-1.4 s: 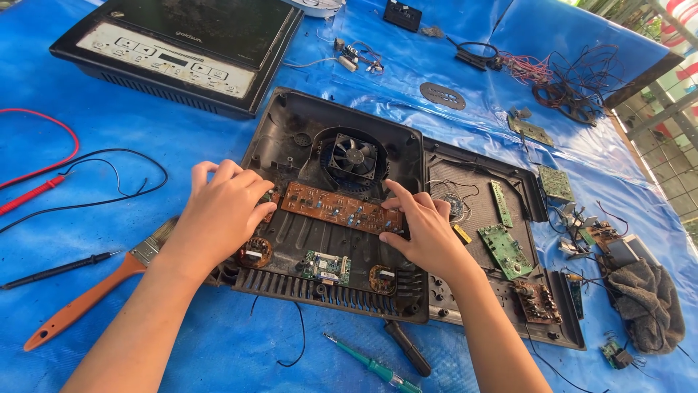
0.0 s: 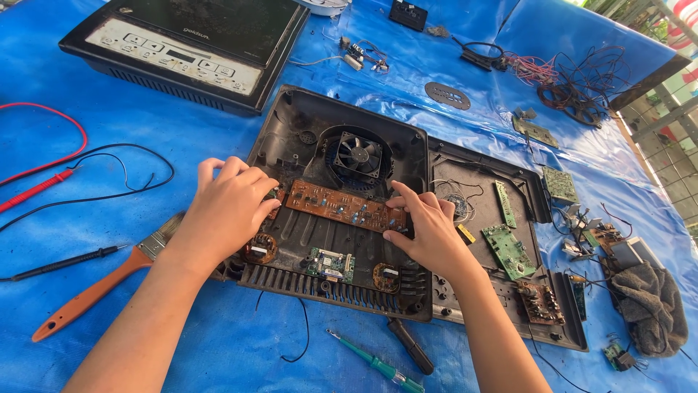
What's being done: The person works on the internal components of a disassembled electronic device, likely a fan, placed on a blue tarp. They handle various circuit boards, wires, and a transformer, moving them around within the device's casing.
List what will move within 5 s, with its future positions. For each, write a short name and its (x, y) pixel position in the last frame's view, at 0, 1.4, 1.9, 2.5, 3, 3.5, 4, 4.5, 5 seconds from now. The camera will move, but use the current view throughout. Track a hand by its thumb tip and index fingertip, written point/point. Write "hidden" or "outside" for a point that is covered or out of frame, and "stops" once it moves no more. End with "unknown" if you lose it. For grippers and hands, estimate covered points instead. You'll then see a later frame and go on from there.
left hand: (275, 200)/(272, 189) (266, 195)/(276, 185) (269, 207)/(284, 183) (271, 206)/(285, 181) (268, 207)/(284, 180) (265, 207)/(284, 180) (263, 203)/(281, 178) (270, 196)/(269, 182) (274, 205)/(264, 194)
right hand: (390, 241)/(393, 185) (421, 221)/(434, 183) (507, 281)/(527, 254) (516, 282)/(545, 260) (511, 277)/(537, 257) (511, 276)/(538, 256) (512, 277)/(538, 256) (490, 282)/(511, 259) (477, 285)/(496, 261)

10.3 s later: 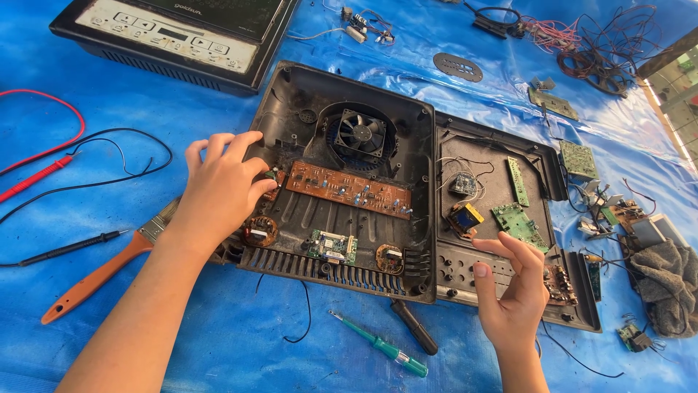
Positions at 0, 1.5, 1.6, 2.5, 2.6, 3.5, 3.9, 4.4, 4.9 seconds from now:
left hand: (272, 186)/(263, 176) (271, 186)/(259, 178) (269, 182)/(261, 174) (288, 188)/(287, 174) (288, 188)/(287, 174) (302, 193)/(295, 175) (311, 193)/(292, 173) (317, 196)/(293, 174) (293, 180)/(281, 150)

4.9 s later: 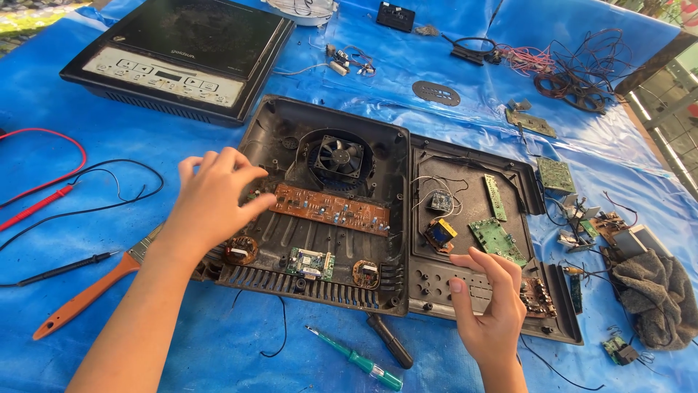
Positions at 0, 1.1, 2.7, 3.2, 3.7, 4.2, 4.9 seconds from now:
small yellow and blue transformer: (441, 233) (441, 233) (441, 233) (441, 233) (437, 230) (435, 235) (384, 232)
left hand: (274, 200)/(264, 173) (280, 213)/(293, 168) (268, 207)/(273, 175) (300, 220)/(304, 197) (312, 232)/(318, 212) (311, 229)/(315, 208) (297, 219)/(301, 198)
right hand: (456, 279)/(471, 252) (453, 279)/(468, 254) (497, 257)/(528, 237) (495, 260)/(539, 233) (428, 244)/(445, 214) (432, 243)/(444, 234) (379, 242)/(382, 218)

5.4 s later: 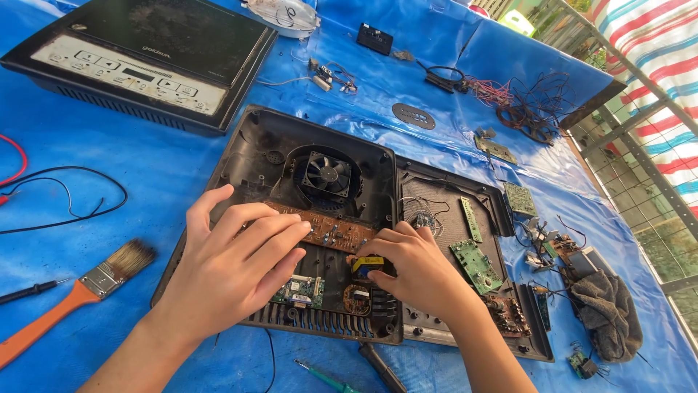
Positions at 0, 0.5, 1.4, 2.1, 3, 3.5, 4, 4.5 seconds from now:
left hand: (302, 251)/(306, 230) (300, 251)/(303, 229) (296, 248)/(298, 229) (286, 256)/(292, 226) (293, 250)/(297, 228) (299, 252)/(302, 232) (296, 251)/(300, 233) (288, 244)/(292, 229)
right hand: (369, 276)/(360, 258) (368, 268)/(368, 247) (370, 274)/(363, 257) (362, 279)/(346, 261) (377, 271)/(375, 267) (359, 295)/(358, 286) (357, 266)/(361, 240) (360, 271)/(355, 249)

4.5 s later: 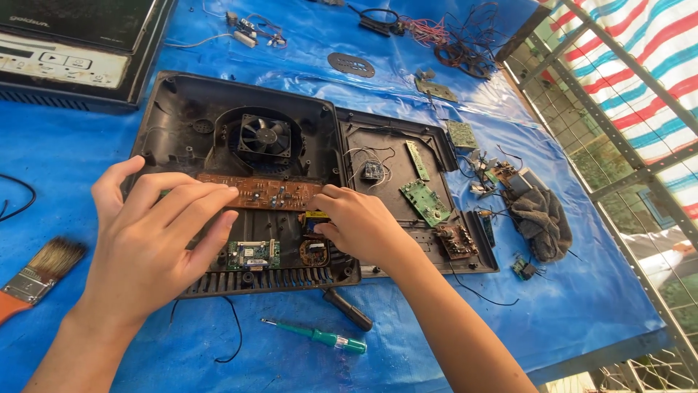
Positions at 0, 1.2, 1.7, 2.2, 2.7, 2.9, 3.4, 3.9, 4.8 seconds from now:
small yellow and blue transformer: (315, 223) (316, 225) (315, 223) (313, 224) (311, 226) (305, 224) (304, 226) (308, 226) (321, 137)
left hand: (232, 210)/(233, 195) (224, 210)/(225, 197) (225, 208)/(225, 194) (221, 208)/(223, 193) (222, 206)/(223, 191) (222, 206)/(224, 192) (220, 205)/(221, 191) (216, 204)/(217, 191) (203, 195)/(205, 185)
right hand: (319, 227)/(310, 208) (317, 230)/(309, 210) (318, 230)/(308, 209) (311, 233)/(307, 208) (311, 235)/(306, 213) (306, 234)/(299, 211) (304, 234)/(299, 213) (308, 236)/(304, 214) (319, 137)/(324, 126)

